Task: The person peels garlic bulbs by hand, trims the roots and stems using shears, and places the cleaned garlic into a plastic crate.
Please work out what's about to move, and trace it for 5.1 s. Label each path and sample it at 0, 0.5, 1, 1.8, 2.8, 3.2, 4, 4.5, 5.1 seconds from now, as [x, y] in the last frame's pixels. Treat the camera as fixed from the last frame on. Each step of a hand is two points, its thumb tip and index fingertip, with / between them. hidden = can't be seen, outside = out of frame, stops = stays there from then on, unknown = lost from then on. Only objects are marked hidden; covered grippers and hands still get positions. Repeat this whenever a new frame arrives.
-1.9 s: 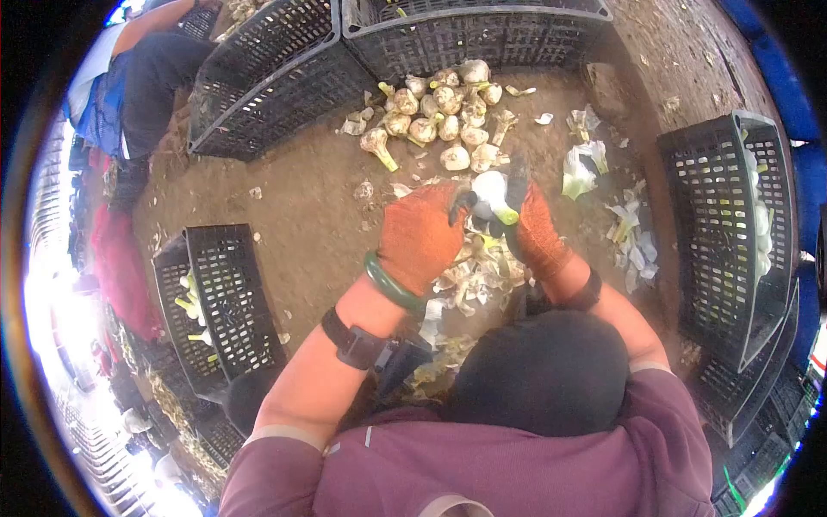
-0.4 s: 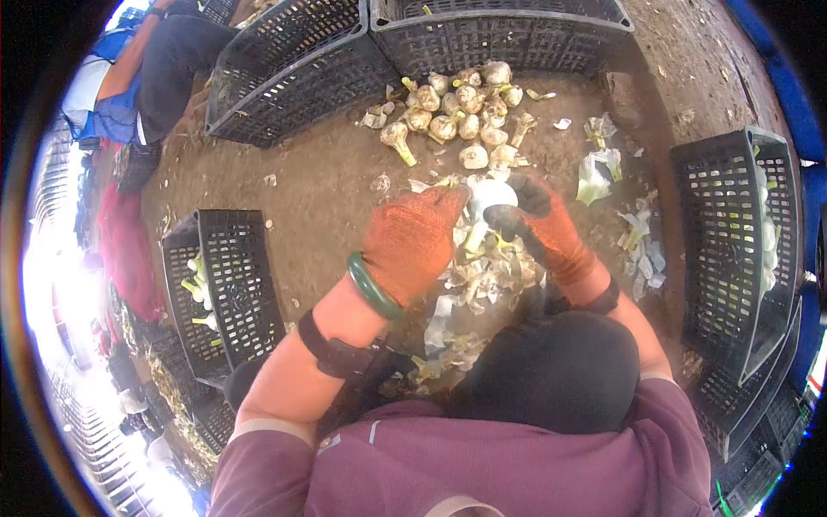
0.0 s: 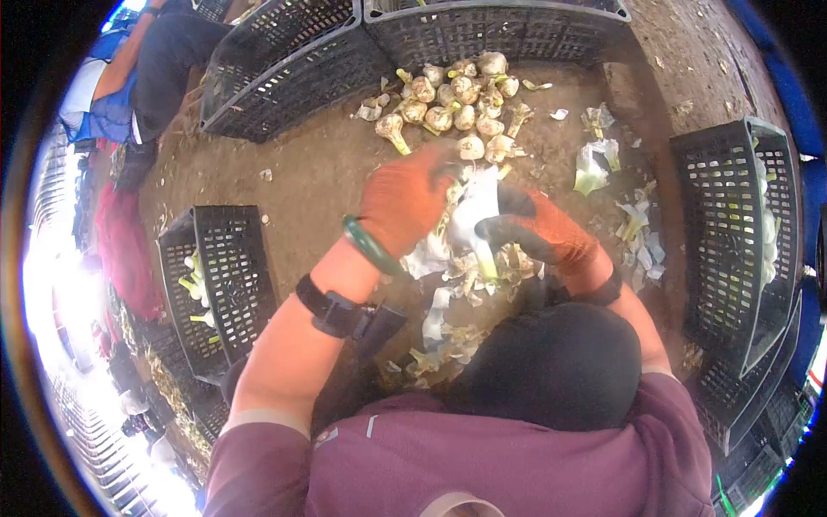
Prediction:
garlic bulb with stem: [476, 220] [461, 196] [671, 139] hidden hidden hidden hidden hidden hidden
garlic bulb with stem: [470, 147] [470, 147] [470, 147] [500, 159] [489, 180] [503, 162] [485, 186] [490, 196] hidden
small metal trimming tool: hidden hidden hidden [449, 174] hidden hidden hidden hidden [382, 197]
left hand: [448, 177]/[449, 154] [448, 230]/[443, 196] [423, 239]/[415, 219] [444, 183]/[455, 168] [458, 182]/[462, 190] [486, 182]/[476, 170] [459, 196]/[458, 167] [469, 224]/[473, 207] [386, 206]/[388, 199]
right hand: [485, 220]/[472, 212] [520, 196]/[523, 166] [683, 136]/[657, 105] [485, 178]/[489, 140] [487, 199]/[479, 165] [492, 172]/[489, 153] [495, 192]/[482, 184] [491, 187]/[490, 175] [661, 50]/[613, 20]

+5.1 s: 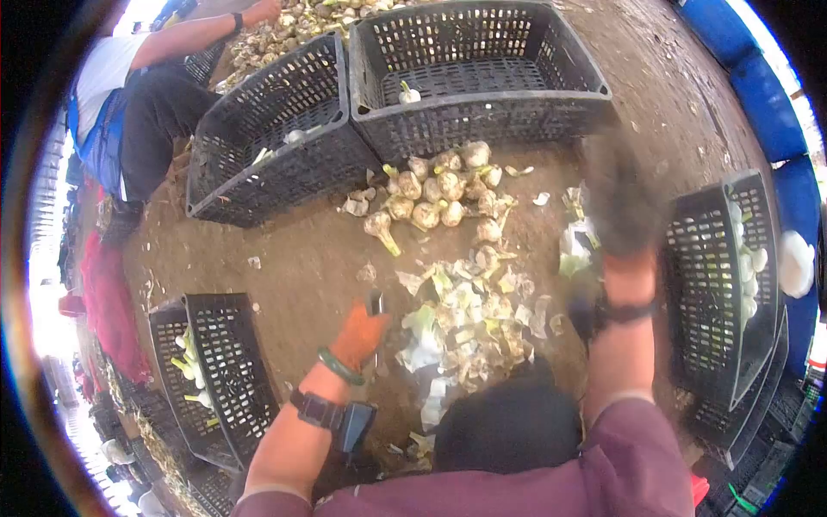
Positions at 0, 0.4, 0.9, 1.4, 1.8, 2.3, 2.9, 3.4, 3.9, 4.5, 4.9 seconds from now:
large garlic bulb with stem: [476, 154] [476, 154] [521, 256] [510, 291] [509, 324] [502, 281] [502, 301] [498, 308] [481, 342] [468, 292] [460, 287]
small metal trimming tool: [377, 304] [362, 343] [460, 277] [467, 289] [473, 299] [480, 311] hidden hidden hidden [440, 341] [441, 305]
left hand: [382, 314]/[383, 305] [367, 346]/[375, 340] [454, 290]/[461, 267] [471, 290]/[470, 273] [495, 329]/[489, 303] [493, 315]/[487, 292] [507, 336]/[494, 316] [399, 300]/[385, 283] [447, 300]/[445, 273] [463, 317]/[465, 297] [473, 307]/[453, 283]
right hand: [654, 167]/[609, 136] [467, 162]/[502, 143] [497, 283]/[516, 226] [487, 317]/[510, 255] [502, 323]/[478, 295] [499, 289]/[493, 270] [492, 309]/[484, 285] [490, 328]/[480, 290] [499, 330]/[475, 305] [501, 287]/[508, 269] [492, 297]/[498, 278]

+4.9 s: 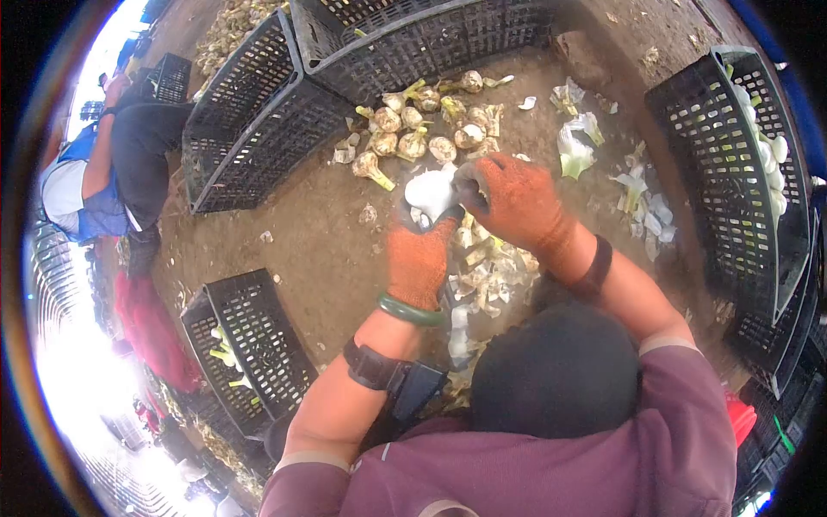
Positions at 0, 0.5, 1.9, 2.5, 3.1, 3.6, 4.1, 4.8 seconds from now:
large garlic bulb with stem: [430, 193] [432, 189] [457, 235] [802, 153] hidden hidden hidden hidden
garlic bulb with stem: [469, 137] [469, 137] [469, 137] [469, 137] [465, 170] [453, 183] [466, 197] [479, 193]
small metal trimming tool: [420, 218] [425, 224] hidden [403, 294] [430, 182] hidden hidden hidden
left hand: [452, 214]/[430, 194] [446, 212]/[442, 208] [448, 271]/[453, 255] [409, 273]/[416, 259] [427, 189]/[430, 169] [443, 193]/[449, 196] [438, 215]/[437, 211] [452, 210]/[447, 196]
right hand: [467, 196]/[470, 175] [468, 183]/[457, 166] [511, 197]/[510, 184] [536, 107]/[529, 72] [460, 194]/[461, 138] [467, 212]/[451, 177] [466, 211]/[456, 178] [468, 208]/[469, 173]

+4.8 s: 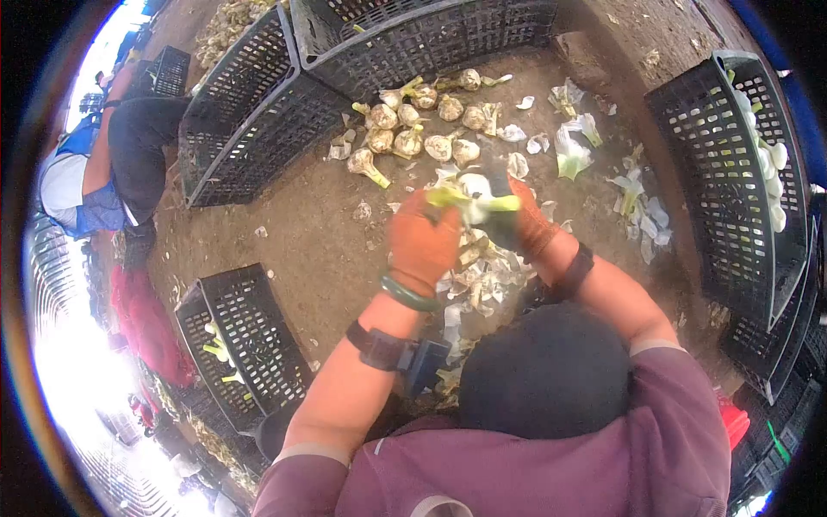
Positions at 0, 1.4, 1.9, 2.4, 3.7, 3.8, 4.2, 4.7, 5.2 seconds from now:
garlic bulb with stem: [473, 193] [414, 213] [779, 111] hidden hidden hidden hidden hidden hidden
garlic bulb with stem: [438, 147] [438, 147] [438, 147] [447, 136] [451, 180] [459, 185] [446, 218] [440, 257] [315, 239]
small metal trimming tool: hidden hidden [374, 276] [397, 243] hidden hidden [371, 227] [373, 262] [376, 309]
left hand: [446, 209]/[441, 195] [405, 241]/[425, 240] [380, 253]/[385, 252] [398, 234]/[407, 223] [435, 211]/[431, 214] [447, 217]/[434, 217] [381, 226]/[363, 218] [420, 213]/[404, 197] [352, 267]/[359, 262]
right hand: [462, 207]/[464, 171] [494, 234]/[497, 207] [608, 68]/[566, 31] [438, 151]/[441, 115] [456, 181]/[448, 176] [454, 196]/[446, 180] [454, 185]/[430, 197] [436, 252]/[428, 250] [465, 285]/[454, 265]

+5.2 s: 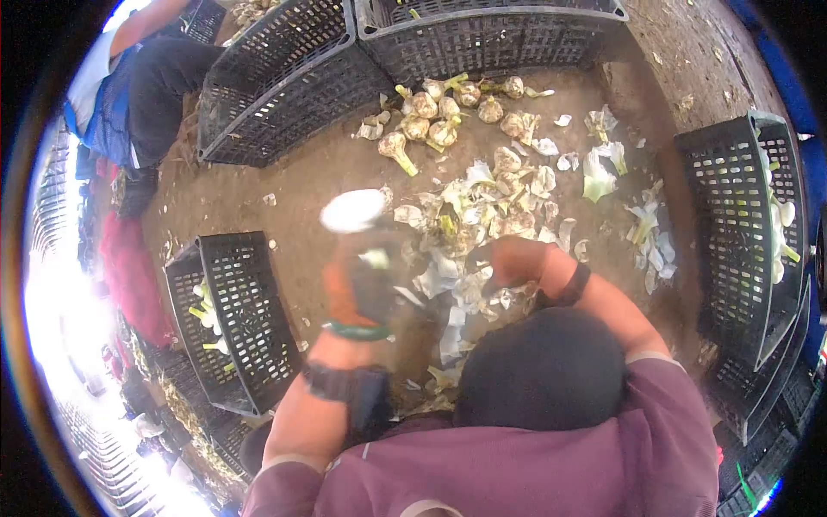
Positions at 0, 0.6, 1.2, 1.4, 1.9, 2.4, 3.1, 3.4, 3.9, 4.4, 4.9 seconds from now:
garlic bulb with stem: [353, 212] [218, 335] hidden hidden hidden hidden hidden hidden hidden hidden hidden
garlic bulb with stem: [507, 160] [501, 152] [500, 196] [493, 200] [498, 200] [511, 195] [500, 203] [503, 209] [520, 213] [498, 198] [496, 228]
small metal trimming tool: [407, 296] [443, 252] [479, 209] [471, 211] hidden hidden [450, 266] hidden hidden hidden hidden
left hand: [390, 248]/[395, 244] [390, 239]/[400, 232] [487, 212]/[496, 211] [478, 218]/[480, 211] [475, 215]/[474, 193] [418, 205]/[415, 182] [476, 222]/[483, 219] [469, 224]/[468, 211] [482, 224]/[481, 216] [467, 224]/[462, 200] [456, 204]/[446, 171]
right hand: [485, 286]/[474, 265] [501, 162]/[501, 136] [514, 222]/[508, 188] [501, 226]/[505, 181] [506, 216]/[502, 184] [521, 194]/[503, 171] [503, 235]/[511, 190] [516, 227]/[507, 185] [509, 215]/[513, 185] [508, 211]/[496, 194] [504, 242]/[490, 217]

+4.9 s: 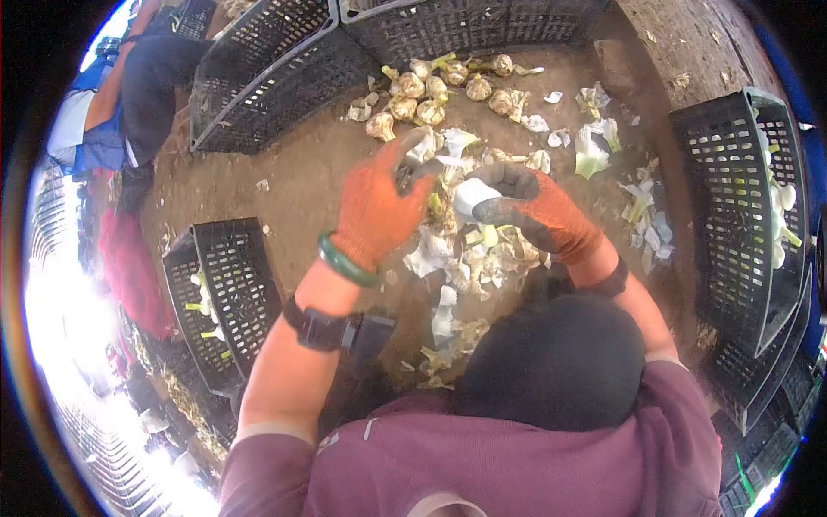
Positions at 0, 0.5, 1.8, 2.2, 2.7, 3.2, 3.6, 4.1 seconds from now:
garlic bulb with stem: [476, 199] [442, 179] [442, 177] [452, 181] [467, 199] [456, 192] [435, 203] [206, 288]
small metal trimming tool: hidden [439, 263] hidden hidden [457, 286] [433, 273] [428, 294] [272, 327]
left hand: [432, 175]/[423, 143] [450, 204]/[455, 207] [446, 206]/[431, 189] [446, 208]/[451, 197] [467, 227]/[477, 232] [447, 221]/[452, 227] [429, 235]/[440, 240] [215, 306]/[226, 293]
right hand: [482, 211]/[468, 188] [484, 171]/[478, 156] [470, 188]/[471, 169] [494, 177]/[500, 165] [483, 189]/[471, 166] [486, 182]/[485, 172] [456, 206]/[441, 171] [497, 164]/[506, 135]

